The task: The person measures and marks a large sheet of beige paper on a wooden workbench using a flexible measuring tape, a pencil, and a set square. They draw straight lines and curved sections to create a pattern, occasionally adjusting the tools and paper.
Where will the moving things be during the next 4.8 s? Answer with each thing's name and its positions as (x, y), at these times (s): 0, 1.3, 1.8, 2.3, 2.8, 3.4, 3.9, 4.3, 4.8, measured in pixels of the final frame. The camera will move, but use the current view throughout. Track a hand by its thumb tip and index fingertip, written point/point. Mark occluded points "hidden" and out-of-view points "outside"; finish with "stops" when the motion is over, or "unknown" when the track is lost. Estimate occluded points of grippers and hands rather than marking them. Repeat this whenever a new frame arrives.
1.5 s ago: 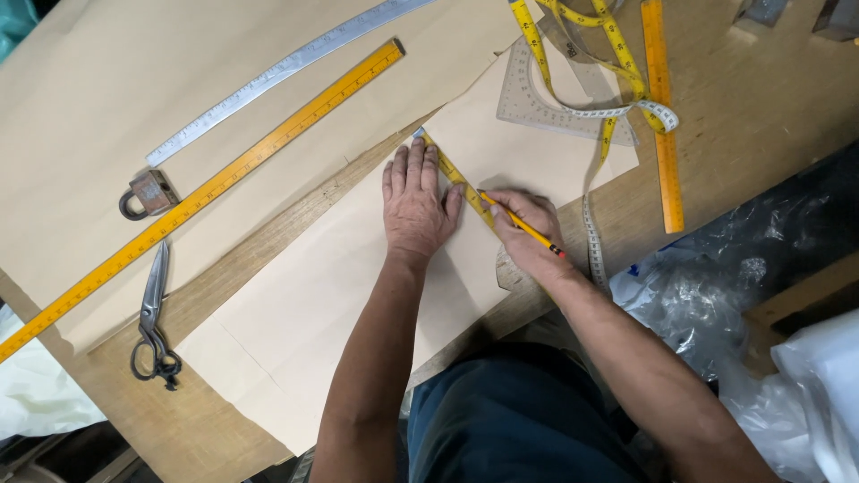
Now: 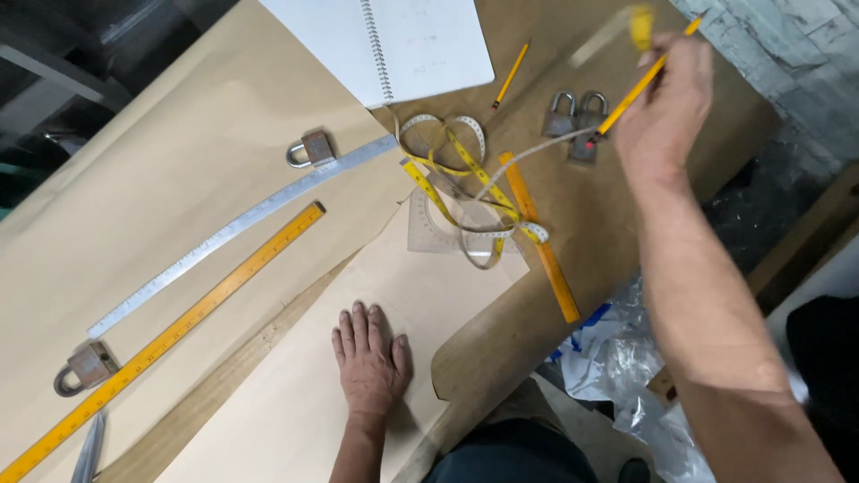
yellow and white measuring tape: (490, 201) (530, 162) (530, 162) (530, 162) (530, 162) (530, 162) (530, 162) (530, 162) hidden
yellow pencil with red eraser: (647, 79) (455, 264) (457, 266) outside outside outside outside outside outside
curved metal ruler: (235, 225) (273, 223) (149, 262) (194, 453) (327, 450) (335, 439) (332, 447) (345, 424) (343, 423)
left hand: (401, 340)/(371, 306) (261, 242)/(249, 224) (148, 280)/(165, 256) outside outside outside outside outside outside
right hand: (650, 72)/(646, 45) (437, 264)/(432, 238) (439, 264)/(438, 241) outside outside outside outside/(323, 450) (318, 455)/(362, 391) (317, 459)/(362, 397)

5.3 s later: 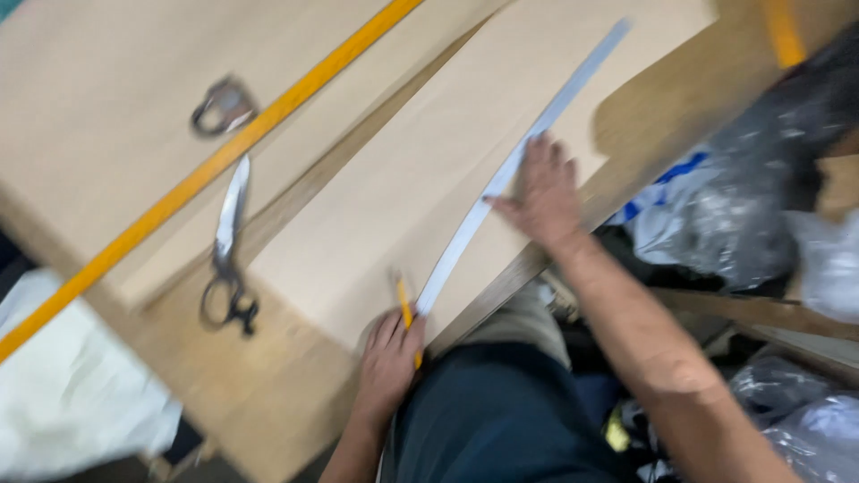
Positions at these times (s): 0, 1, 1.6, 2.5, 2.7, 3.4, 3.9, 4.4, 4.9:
yellow pencil with red eraser: (408, 317) (383, 330) (388, 305) (374, 318) (376, 317) (366, 317) (364, 316) (369, 317) (378, 316)
curved metal ruler: (502, 177) (497, 179) (492, 177) (471, 211) (474, 213) (478, 214) (469, 209) (482, 197) (490, 186)
left hand: (416, 340)/(423, 318) (403, 342)/(398, 321) (407, 319)/(402, 296) (398, 335)/(387, 301) (401, 336)/(388, 303) (385, 332)/(376, 307) (384, 331)/(374, 305) (394, 333)/(383, 308) (409, 337)/(390, 306)
right hand: (487, 200)/(533, 138) (486, 195)/(533, 134) (447, 227)/(498, 162) (431, 299)/(468, 230) (436, 300)/(471, 232) (442, 300)/(477, 230) (430, 295)/(467, 227) (438, 291)/(471, 224) (439, 291)/(472, 224)

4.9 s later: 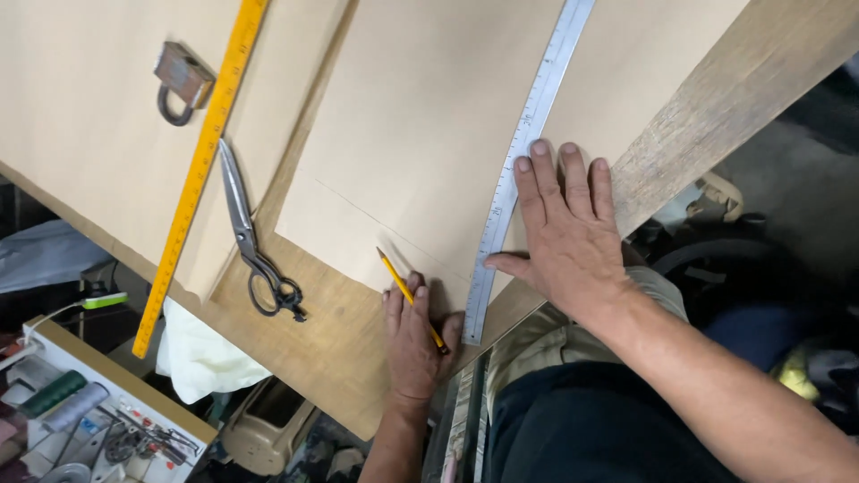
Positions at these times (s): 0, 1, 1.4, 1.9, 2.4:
yellow pencil with red eraser: (412, 299) (413, 340) (429, 372) (438, 374) (441, 366)
curved metal ruler: (544, 87) (516, 130) (519, 133) stops
left hand: (456, 318)/(424, 286) (437, 372)/(421, 324) (437, 396)/(432, 361) (446, 396)/(441, 359) (450, 386)/(446, 351)
right hand: (483, 263)/(520, 159) (470, 274)/(513, 170) (478, 268)/(515, 162) stops

